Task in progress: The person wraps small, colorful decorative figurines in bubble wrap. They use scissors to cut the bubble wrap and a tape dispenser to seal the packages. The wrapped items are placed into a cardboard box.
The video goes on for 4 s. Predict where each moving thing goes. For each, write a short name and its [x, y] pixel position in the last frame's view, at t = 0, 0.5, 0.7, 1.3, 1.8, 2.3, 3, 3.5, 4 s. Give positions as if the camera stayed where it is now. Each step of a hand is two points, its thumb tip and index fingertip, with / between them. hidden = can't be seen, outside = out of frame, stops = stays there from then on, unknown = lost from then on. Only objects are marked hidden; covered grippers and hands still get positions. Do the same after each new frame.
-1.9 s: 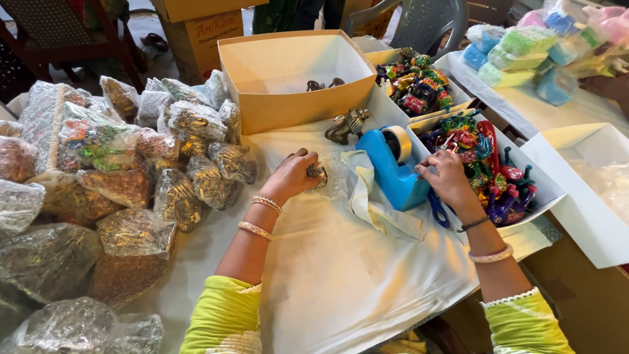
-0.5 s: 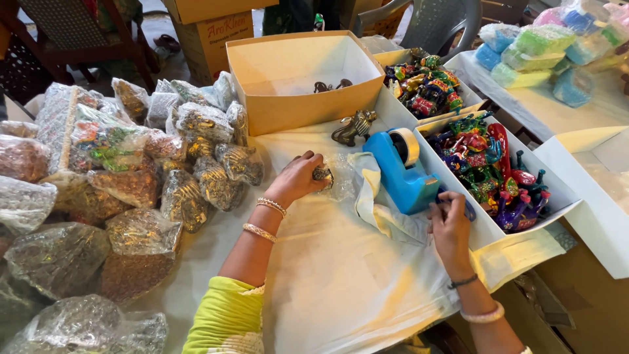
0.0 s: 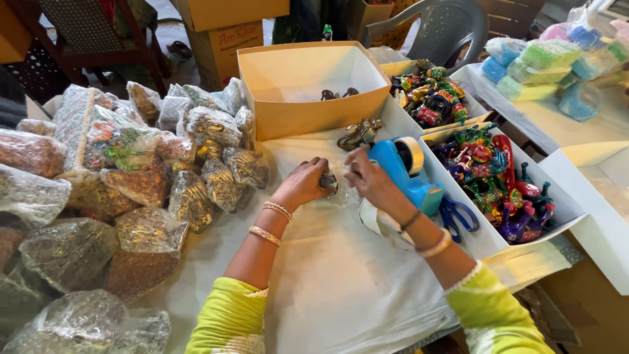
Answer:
strip of clear tape: [344, 171] [332, 166] [332, 166] hidden hidden hidden hidden hidden hidden
right hand: [346, 174]/[350, 164] [332, 173]/[335, 161] [330, 173]/[332, 163] [331, 173]/[333, 170] [338, 170]/[332, 168] [324, 172]/[325, 169] [325, 167]/[329, 171] stops

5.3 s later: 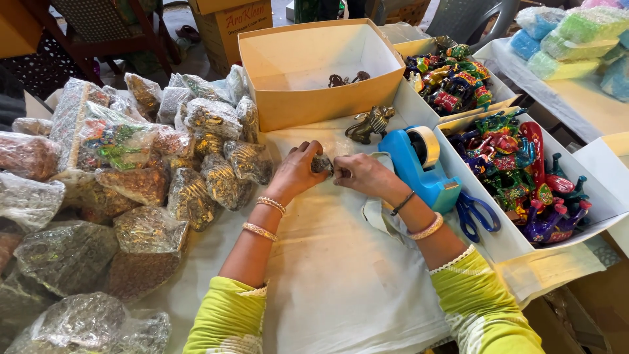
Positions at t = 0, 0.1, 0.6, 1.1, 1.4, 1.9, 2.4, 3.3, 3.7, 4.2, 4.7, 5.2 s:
left hand: [327, 176]/[318, 152] [326, 176]/[318, 152] [325, 175]/[319, 155] [327, 183]/[323, 155] [327, 183]/[323, 154] [325, 182]/[322, 157] [326, 180]/[320, 156] [325, 179]/[318, 161] [326, 184]/[320, 163] [326, 186]/[322, 164] [333, 187]/[322, 166] [335, 183]/[322, 164]
right hand: [336, 184]/[342, 175] [336, 185]/[341, 175] [333, 169]/[336, 162] [334, 168]/[339, 160] [334, 170]/[338, 161] [331, 169]/[337, 162] [331, 167]/[336, 162] [343, 177]/[341, 167] [335, 171]/[339, 147] [337, 176]/[339, 166] [337, 171]/[335, 160] [336, 169]/[336, 151]

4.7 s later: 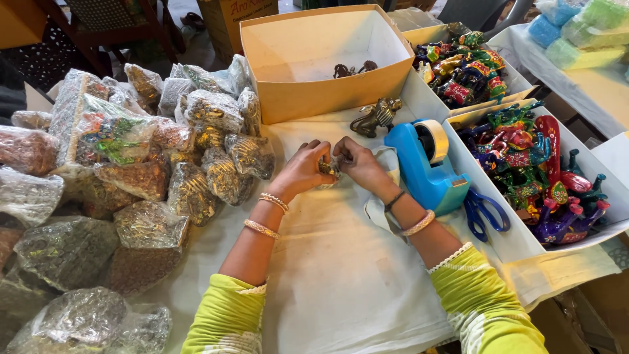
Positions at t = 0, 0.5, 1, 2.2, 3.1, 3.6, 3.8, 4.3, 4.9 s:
left hand: [335, 183]/[324, 162] [338, 179]/[325, 159] [342, 172]/[320, 147] [329, 178]/[322, 154] [328, 178]/[330, 159] stops
right hand: [340, 166]/[338, 155] [339, 164]/[339, 146] [335, 162]/[334, 150] [333, 171]/[325, 153] [349, 164]/[339, 151] stops

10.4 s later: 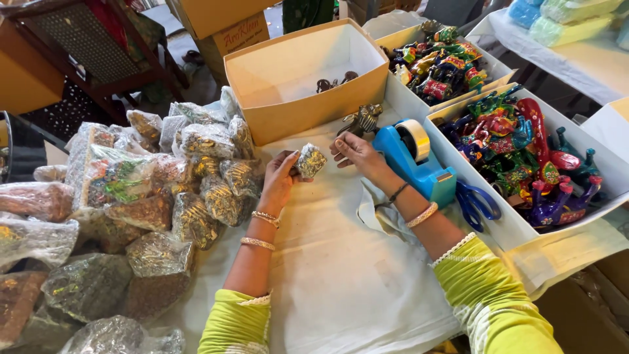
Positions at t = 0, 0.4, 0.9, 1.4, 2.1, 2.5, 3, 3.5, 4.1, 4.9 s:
small metallic figurine in bubble wrap: [310, 161] [317, 175] stops
strip of clear tape: hidden hidden [428, 162] [429, 162] [440, 174] [443, 188] [446, 196] [338, 165] [328, 166] [318, 167]
left hand: [294, 155]/[300, 155] [319, 181]/[313, 170] [322, 190]/[320, 179] [319, 191]/[320, 177] [318, 189]/[322, 175] [318, 189]/[320, 177] [318, 188]/[319, 176] [319, 188]/[320, 176] [319, 188]/[319, 180] [313, 176]/[310, 166]
right hand: [338, 142]/[335, 150] [356, 132]/[358, 130] [432, 168]/[435, 156] [438, 167]/[440, 164] [444, 183]/[454, 168] [446, 187]/[456, 182] [445, 202]/[454, 198] [339, 164]/[346, 158] [325, 170]/[326, 160] [333, 178]/[330, 164]

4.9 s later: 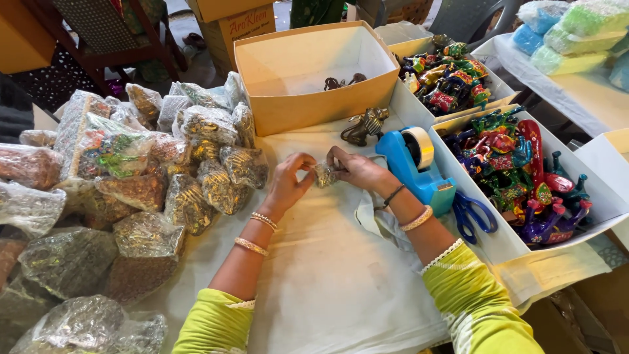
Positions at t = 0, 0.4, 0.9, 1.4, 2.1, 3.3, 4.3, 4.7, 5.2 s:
strip of clear tape: [320, 165] [325, 159] [331, 151] [329, 161] [335, 181] hidden hidden hidden hidden
left hand: [314, 173]/[312, 163] [328, 187]/[330, 159] [314, 169]/[312, 155] [312, 177]/[316, 158] [318, 181]/[322, 169] [304, 169]/[305, 162] [311, 180]/[312, 172] [313, 183]/[312, 170] [313, 194]/[315, 176]
right hand: [334, 177]/[332, 163] [334, 174]/[334, 160] [339, 147]/[337, 145] [333, 174]/[326, 157] [342, 184]/[337, 175] [322, 176]/[319, 167] [319, 173]/[317, 166] stops

